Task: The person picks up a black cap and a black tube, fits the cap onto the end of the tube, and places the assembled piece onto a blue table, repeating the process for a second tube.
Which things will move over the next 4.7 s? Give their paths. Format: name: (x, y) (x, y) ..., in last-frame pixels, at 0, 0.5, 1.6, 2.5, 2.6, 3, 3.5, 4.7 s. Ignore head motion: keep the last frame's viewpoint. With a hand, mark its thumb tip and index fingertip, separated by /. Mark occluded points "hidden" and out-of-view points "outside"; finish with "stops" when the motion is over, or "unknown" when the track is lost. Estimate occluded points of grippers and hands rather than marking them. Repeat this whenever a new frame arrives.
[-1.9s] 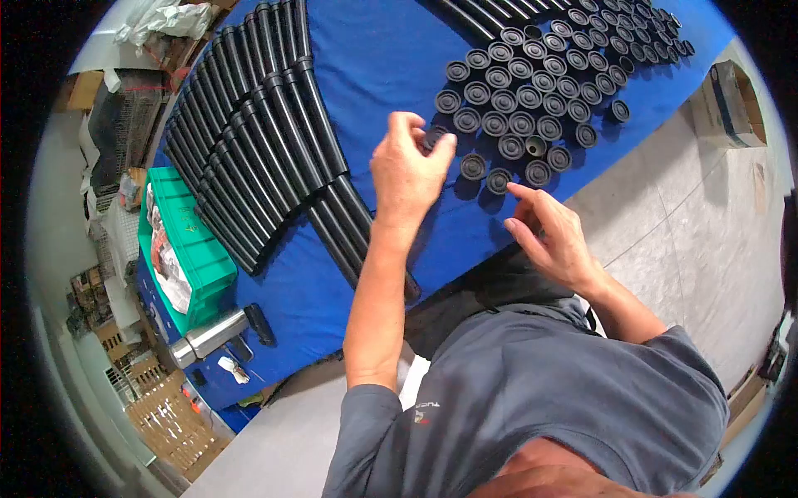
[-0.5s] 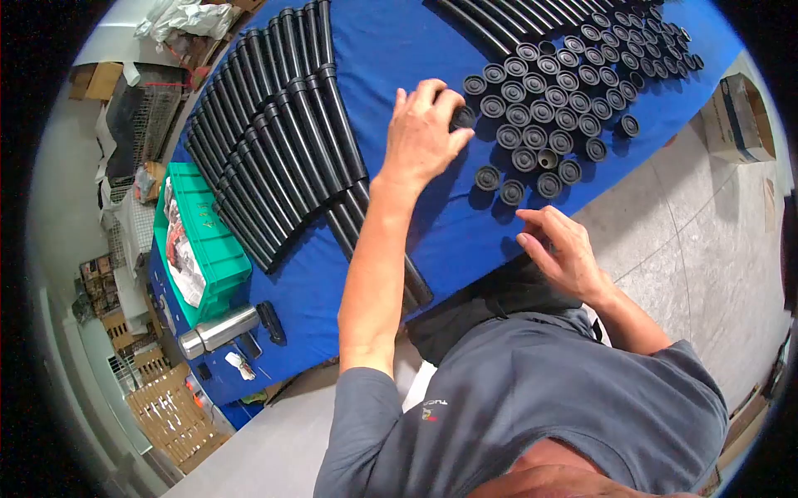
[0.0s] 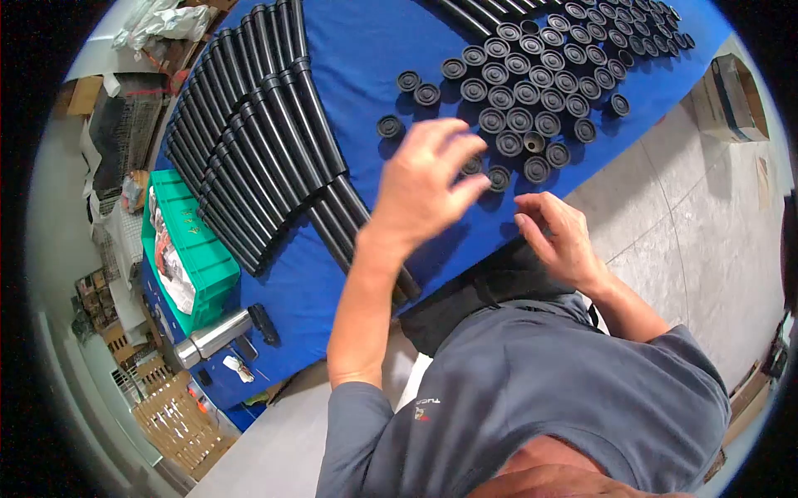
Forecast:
black round cap: (389, 126) (389, 126) (392, 154) (437, 174) stops
black round cap: (497, 178) (487, 171) (452, 132) stops
black tube: (337, 249) (337, 249) (337, 249) (326, 266) (324, 268) (310, 305) (380, 276) (391, 279)
left hand: (482, 185)/(478, 145) (490, 185)/(479, 156) (409, 163)/(391, 139) (346, 266)/(329, 263) (347, 262)/(325, 258) (335, 303)/(288, 282) (380, 301)/(360, 284) (394, 317)/(383, 286)
right hand: (520, 221)/(521, 200) (519, 225)/(519, 210) (513, 231)/(512, 217) (462, 248)/(456, 237) (461, 247)/(455, 235) (442, 263)/(426, 244) (399, 292)/(381, 262) (407, 292)/(398, 272)

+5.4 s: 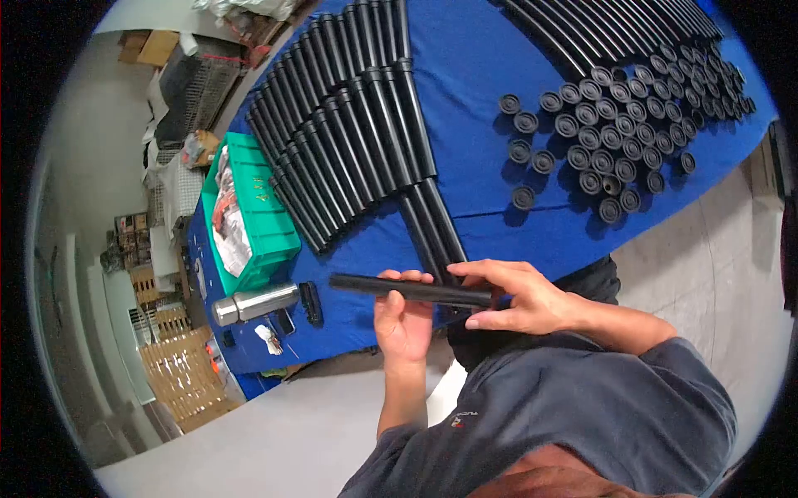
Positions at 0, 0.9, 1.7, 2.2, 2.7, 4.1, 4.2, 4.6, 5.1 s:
black round cap: (524, 198) (524, 198) (524, 198) (524, 198) (514, 212) (486, 266) (488, 265) (491, 269) (508, 259)
black tube: (411, 290) (460, 298) (470, 310) (452, 246) (397, 284) (403, 277) (404, 277) (410, 280) (417, 275)
left hand: (389, 296)/(392, 273) (461, 322)/(444, 303) (452, 335)/(452, 312) (455, 313)/(458, 308) (406, 291)/(399, 264) (414, 281)/(395, 257) (418, 281)/(399, 260) (429, 282)/(416, 264) (405, 282)/(406, 250)
right hand: (471, 325)/(451, 269) (481, 308)/(468, 285) (481, 323)/(478, 302) (501, 241)/(491, 238) (513, 243)/(495, 204) (480, 279)/(473, 250) (483, 280)/(477, 250) stops

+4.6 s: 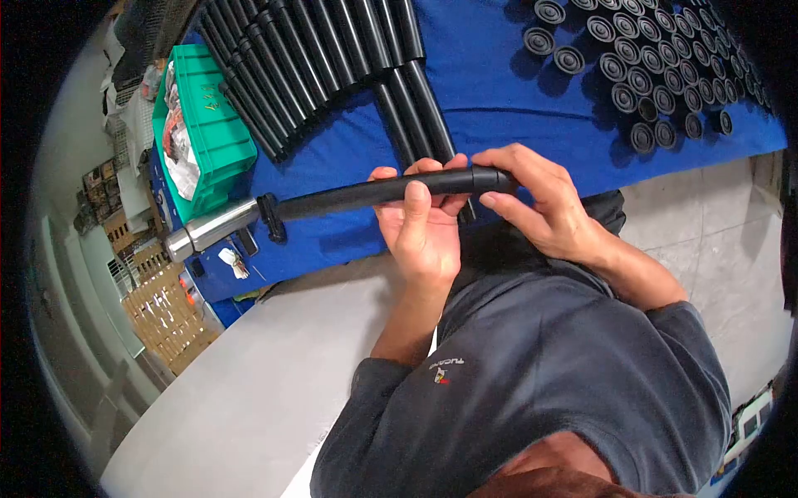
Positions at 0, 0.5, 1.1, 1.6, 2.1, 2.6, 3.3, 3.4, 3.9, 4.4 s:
black round cap: (491, 179) (512, 169) (517, 166) (502, 151) (519, 162) (517, 165) (525, 166) (520, 165) (518, 174) (519, 176)
black tube: (384, 190) (396, 183) (412, 186) (402, 187) (407, 186) (419, 176) (415, 191) (413, 183) (416, 190) (411, 189)
left hand: (410, 191)/(392, 167) (378, 192)/(380, 148) (393, 188)/(383, 170) (384, 203)/(366, 183) (380, 200)/(365, 174) (386, 186)/(378, 162) (394, 203)/(384, 176) (390, 197)/(384, 171) stops
right hand: (489, 200)/(480, 159) (485, 194)/(484, 155) (496, 188)/(494, 152) (498, 194)/(489, 100) (484, 186)/(480, 161) (491, 194)/(486, 144) (494, 191)/(494, 158) (493, 195)/(490, 155) (496, 205)/(493, 172) (491, 211)/(487, 172)

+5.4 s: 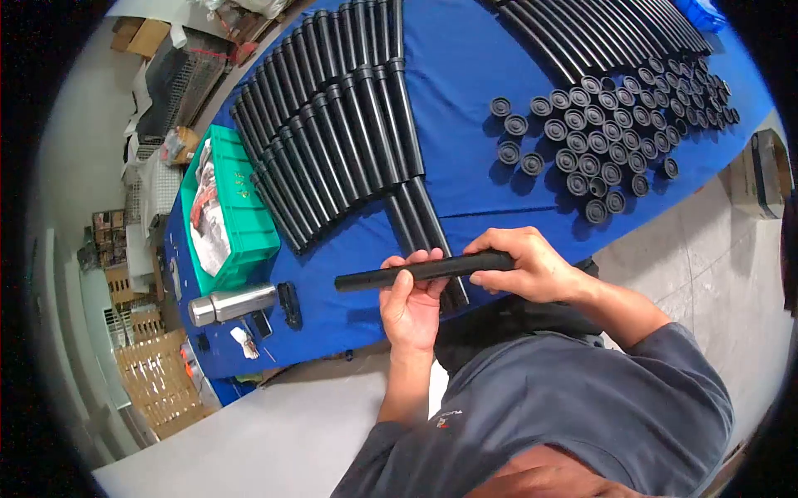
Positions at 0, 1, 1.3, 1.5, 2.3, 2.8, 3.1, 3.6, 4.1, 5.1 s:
black round cap: (497, 260) (498, 261) (496, 268) (494, 269) (501, 259) (438, 238) (420, 219) (417, 213) (416, 219) (423, 182)
black tube: (418, 271) (424, 269) (424, 274) (422, 275) (422, 274) (366, 275) (354, 255) (352, 252) (364, 257) (387, 245)
left hand: (400, 276)/(400, 258) (396, 275)/(400, 255) (394, 275)/(395, 257) (393, 276)/(399, 261) (406, 281)/(402, 263) (356, 288)/(344, 272) (339, 267)/(335, 252) (337, 263)/(331, 249) (344, 269)/(348, 258) (316, 287)/(315, 282)
right hand: (477, 277)/(470, 256) (485, 282)/(478, 254) (483, 287)/(479, 261) (483, 290)/(479, 264) (481, 282)/(479, 257) (425, 264)/(418, 240) (409, 247)/(396, 217) (408, 239)/(398, 217) (410, 240)/(403, 221) (407, 205)/(402, 183)

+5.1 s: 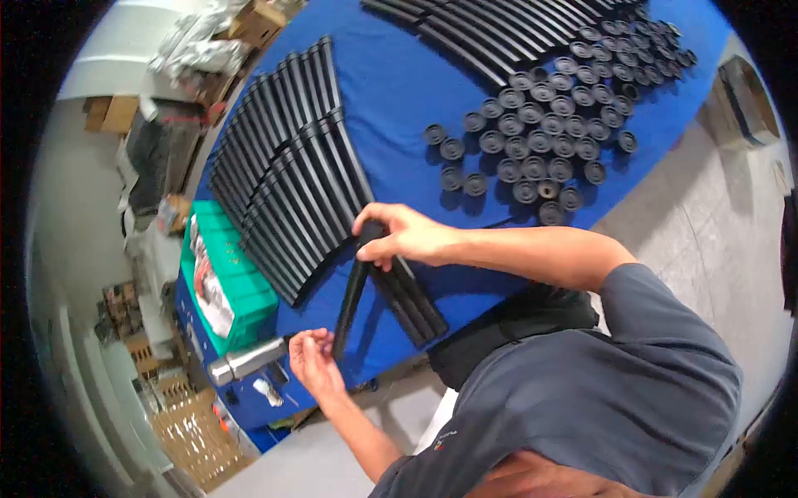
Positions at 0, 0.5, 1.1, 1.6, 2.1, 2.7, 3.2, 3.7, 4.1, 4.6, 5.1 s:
black round cap: (372, 232) (298, 205) hidden hidden hidden hidden hidden hidden hidden hidden hidden
black round cap: (434, 134) (434, 134) (434, 134) (434, 134) (434, 134) (434, 134) (417, 128) (330, 301) stops
black tube: (352, 295) (312, 268) (271, 103) hidden hidden hidden hidden hidden hidden hidden hidden
black tube: (395, 303) (395, 303) (395, 303) (395, 303) (395, 303) (395, 303) (395, 303) (395, 303) (395, 303) (375, 292) (359, 308)
left hand: (307, 339)/(306, 334) (326, 287)/(290, 262) (269, 89)/(258, 76) (282, 98)/(276, 84) (286, 93)/(277, 82) (368, 124)/(363, 93) (415, 139)/(415, 112) (340, 300)/(321, 290) (340, 313)/(322, 305) (385, 299)/(361, 290) (378, 323)/(348, 304)
right hand: (360, 257)/(354, 237) (359, 229)/(362, 211) (367, 238)/(366, 220) (367, 232)/(367, 213) (367, 232)/(368, 216) (374, 231)/(377, 225) (376, 232)/(375, 224) (373, 223)/(377, 216) (374, 208)/(376, 204) (372, 213)/(375, 207) (371, 251)/(367, 240)

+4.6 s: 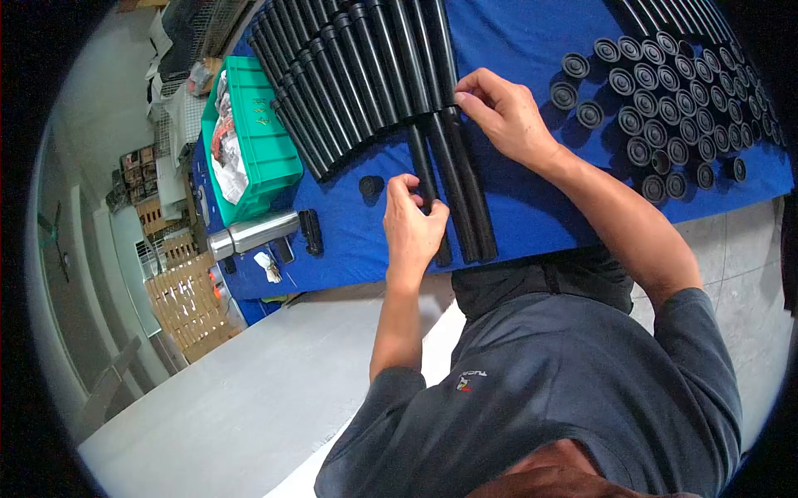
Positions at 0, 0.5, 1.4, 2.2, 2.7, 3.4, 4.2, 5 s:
black tube: (428, 189) (403, 204) (438, 211) (439, 223) (440, 231) (415, 214) (439, 202) (458, 207)
left hand: (435, 199)/(410, 182) (419, 225)/(390, 194) (439, 222)/(439, 205) (443, 237)/(437, 191) (427, 230)/(443, 211) (371, 230)/(387, 213) (432, 219)/(418, 191) (472, 198)/(451, 169)
right hand: (458, 96)/(463, 91) (443, 140)/(441, 126) (465, 217)/(430, 211) (466, 223)/(440, 222) (472, 227)/(432, 220) (468, 235)/(410, 193) (458, 218)/(415, 198) (453, 235)/(436, 214)

